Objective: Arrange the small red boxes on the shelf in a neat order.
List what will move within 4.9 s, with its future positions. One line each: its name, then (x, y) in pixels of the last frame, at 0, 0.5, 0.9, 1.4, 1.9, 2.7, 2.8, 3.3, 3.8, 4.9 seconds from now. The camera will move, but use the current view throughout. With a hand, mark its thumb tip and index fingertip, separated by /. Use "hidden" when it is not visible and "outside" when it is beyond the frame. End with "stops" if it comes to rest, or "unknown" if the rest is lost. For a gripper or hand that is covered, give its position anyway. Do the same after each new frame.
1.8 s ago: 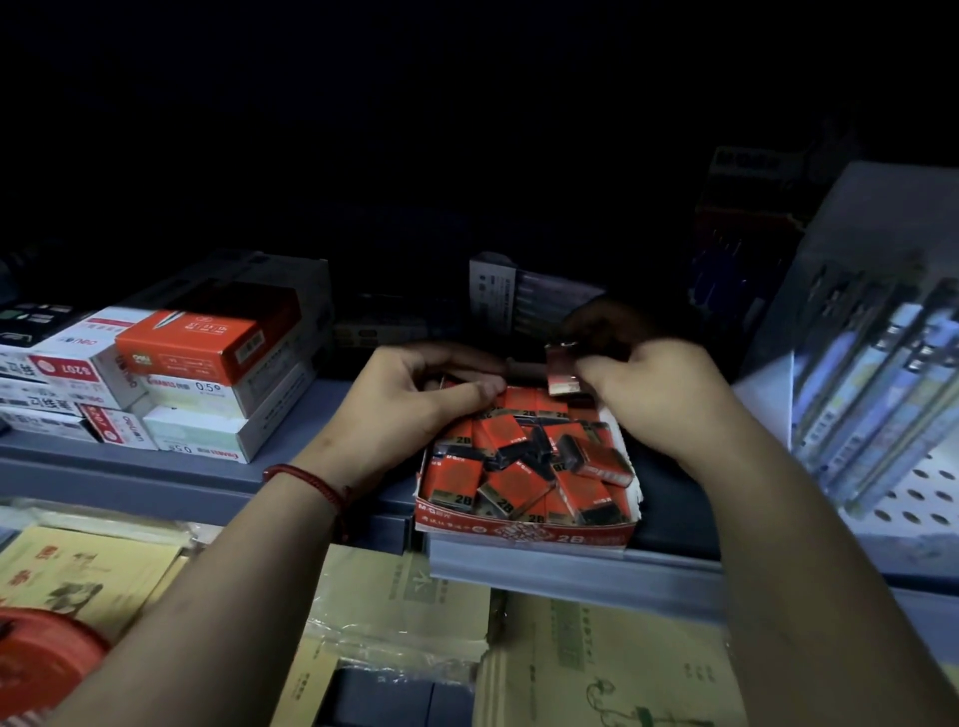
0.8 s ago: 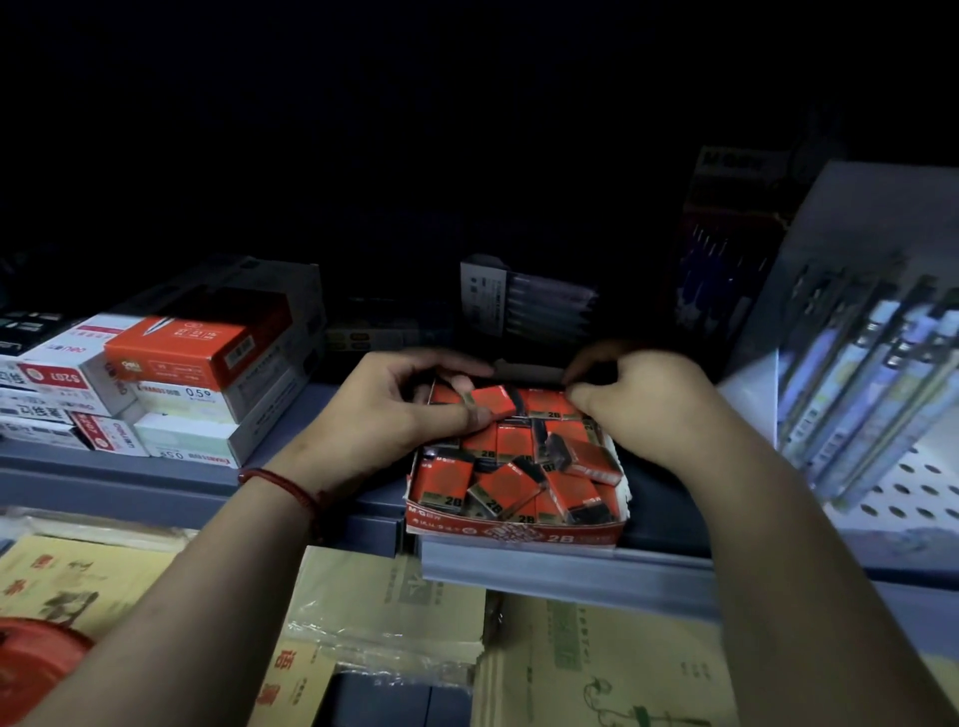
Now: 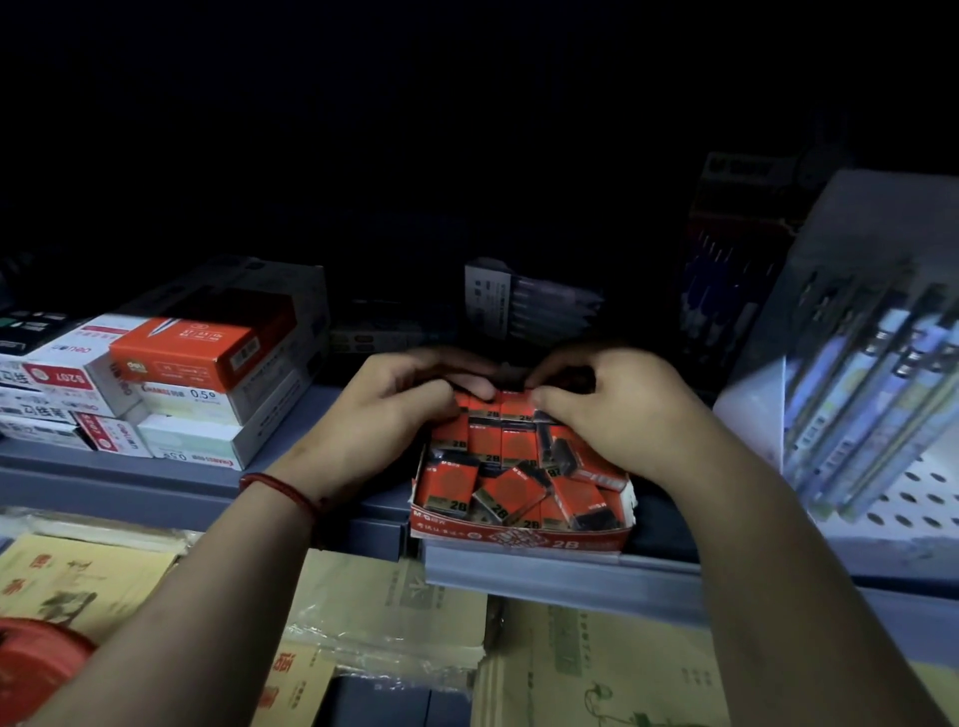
left hand: (452, 399)/(492, 376) (432, 426)/(481, 373) (483, 396)/(483, 375) (488, 424)/(490, 374) (507, 423)/(499, 383) (474, 416)/(482, 379) (475, 417)/(484, 379) (498, 410)/(491, 370) (504, 388)/(480, 381) (515, 401)/(513, 371)
right hand: (533, 384)/(525, 383) (575, 384)/(566, 392) (571, 409)/(557, 410) (564, 421)/(578, 426) (531, 428)/(545, 418) (552, 433)/(509, 404) (551, 433)/(502, 402) (526, 419)/(525, 388) (528, 396)/(536, 399) (581, 418)/(561, 383)

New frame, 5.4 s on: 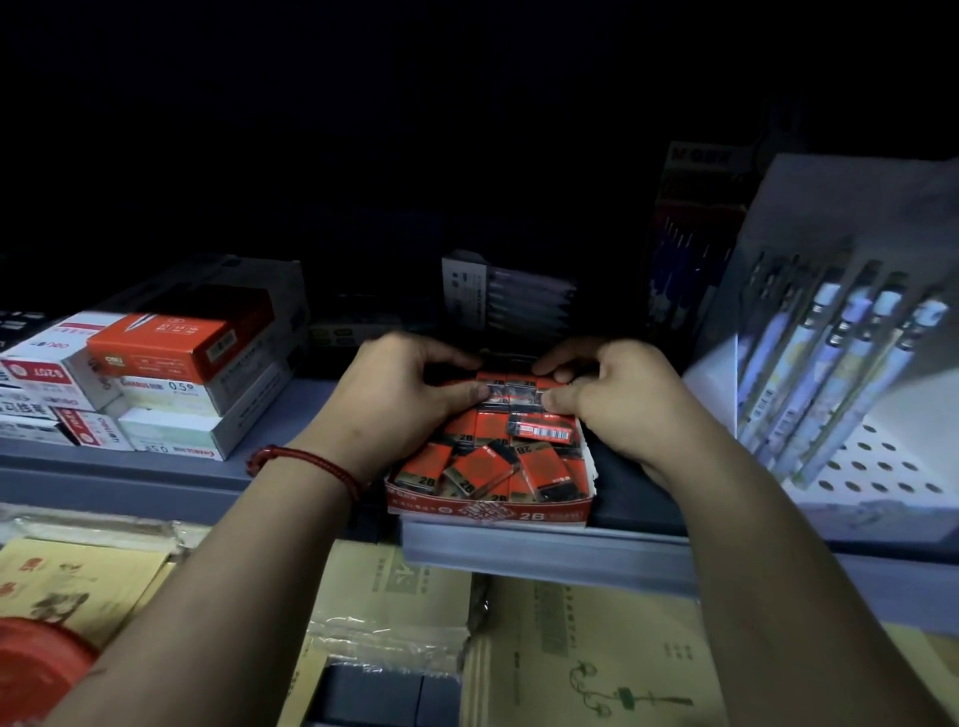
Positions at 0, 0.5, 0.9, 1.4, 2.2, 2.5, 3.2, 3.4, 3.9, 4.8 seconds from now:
small red eraser pack: (542, 430) (529, 429) (535, 401) (474, 368) (491, 391) stops
small red eraser pack: (423, 466) (423, 466) (423, 466) (423, 466) (423, 466) (425, 461) (405, 448) (407, 447) (455, 450) (485, 468)
small red eraser pack: (548, 474) (548, 474) (548, 474) (548, 474) (548, 474) (545, 474) (540, 427) (528, 428) (564, 466) (567, 470)
small red eraser pack: (478, 471) (478, 471) (478, 471) (478, 471) (478, 471) (478, 471) (478, 471) (478, 471) (478, 471) (527, 470)
left hand: (489, 381)/(479, 358) (463, 372)/(480, 368) (416, 379)/(457, 377) (457, 407)/(448, 334) (434, 391)/(450, 392) (426, 458)/(446, 426) (402, 456)/(422, 423) (401, 458)/(426, 416) (448, 459)/(454, 417) (497, 476)/(499, 434)
right hand: (548, 399)/(534, 376) (513, 443)/(517, 427) (535, 387)/(534, 392) (478, 346)/(496, 355) (491, 409)/(495, 413) (521, 450)/(522, 445) (522, 412)/(515, 402) (511, 413)/(547, 405) (553, 438)/(560, 435) (550, 439)/(527, 446)

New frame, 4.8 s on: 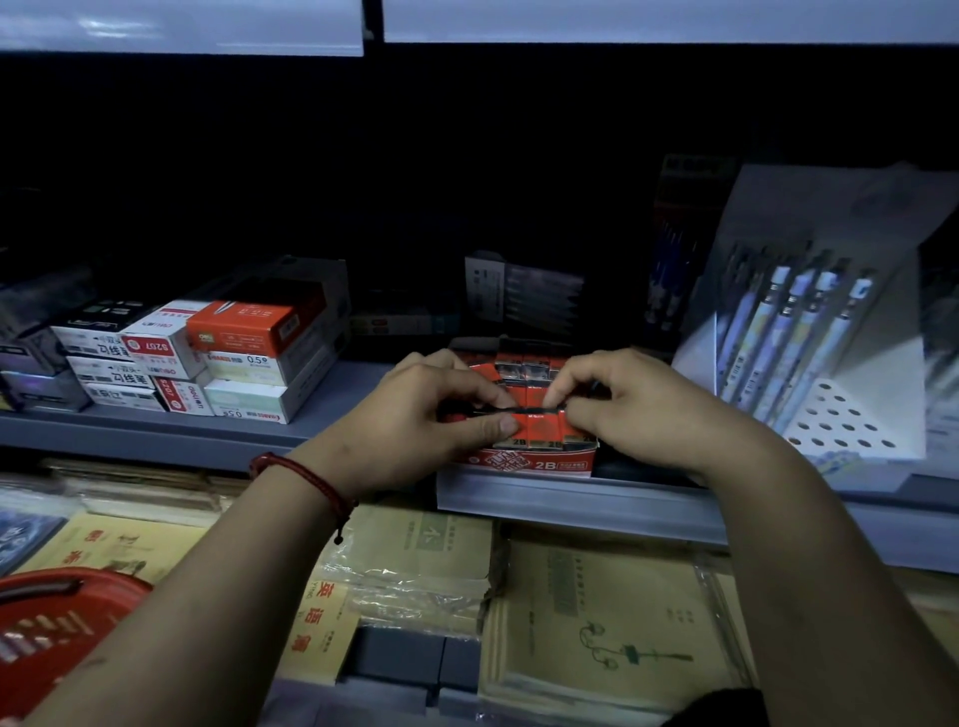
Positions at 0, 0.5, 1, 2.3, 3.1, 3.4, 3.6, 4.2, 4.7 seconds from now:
left hand: (517, 425)/(518, 398) (479, 380)/(481, 345) (463, 413)/(476, 355) (489, 366)/(481, 375) (446, 383)/(468, 356) (464, 392)/(484, 366) (446, 418)/(481, 385) (463, 410)/(486, 386) (449, 419)/(472, 378)
right hand: (560, 403)/(542, 408) (563, 388)/(539, 393) (589, 349)/(561, 345) (559, 368)/(549, 360) (541, 370)/(533, 356) stops

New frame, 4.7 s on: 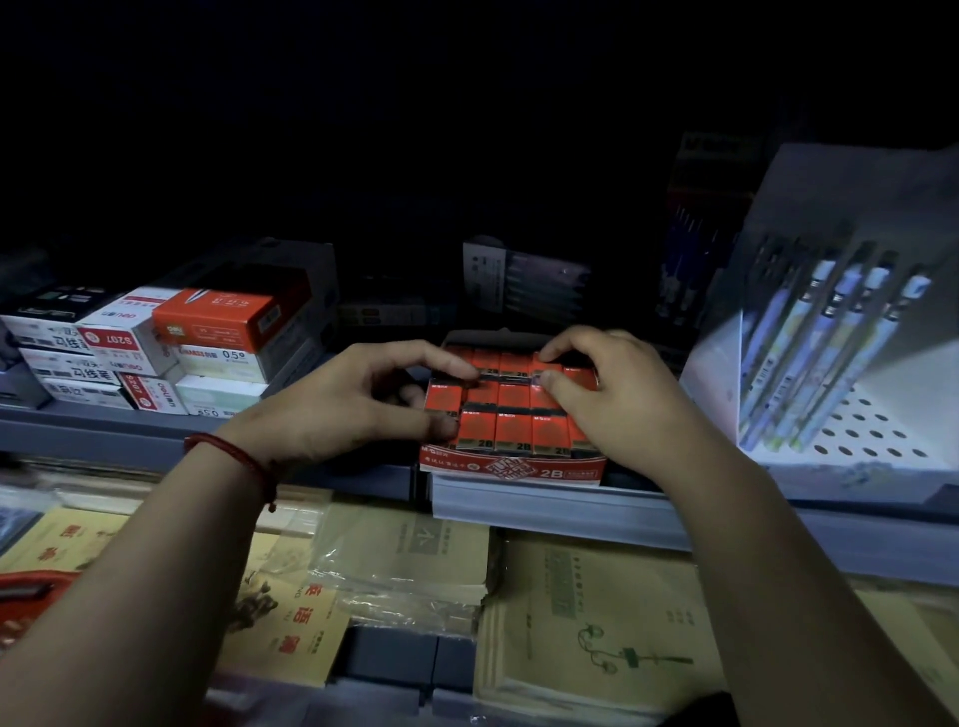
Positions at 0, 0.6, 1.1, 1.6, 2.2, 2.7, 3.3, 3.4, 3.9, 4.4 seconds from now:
left hand: (446, 422)/(471, 377) (477, 392)/(485, 375) (495, 395)/(523, 374) (526, 397)/(539, 364) (537, 491)/(539, 383) (497, 477)/(494, 372) (505, 463)/(490, 361) (504, 462)/(489, 360) (510, 456)/(490, 353) (473, 468)/(442, 366)
right hand: (542, 366)/(538, 350) (581, 361)/(550, 356) (597, 363)/(566, 359) (586, 365)/(562, 362) (579, 376)/(560, 379) (551, 477)/(553, 381) (539, 463)/(536, 345) (545, 460)/(529, 348) (539, 449)/(527, 354) (517, 459)/(542, 353)

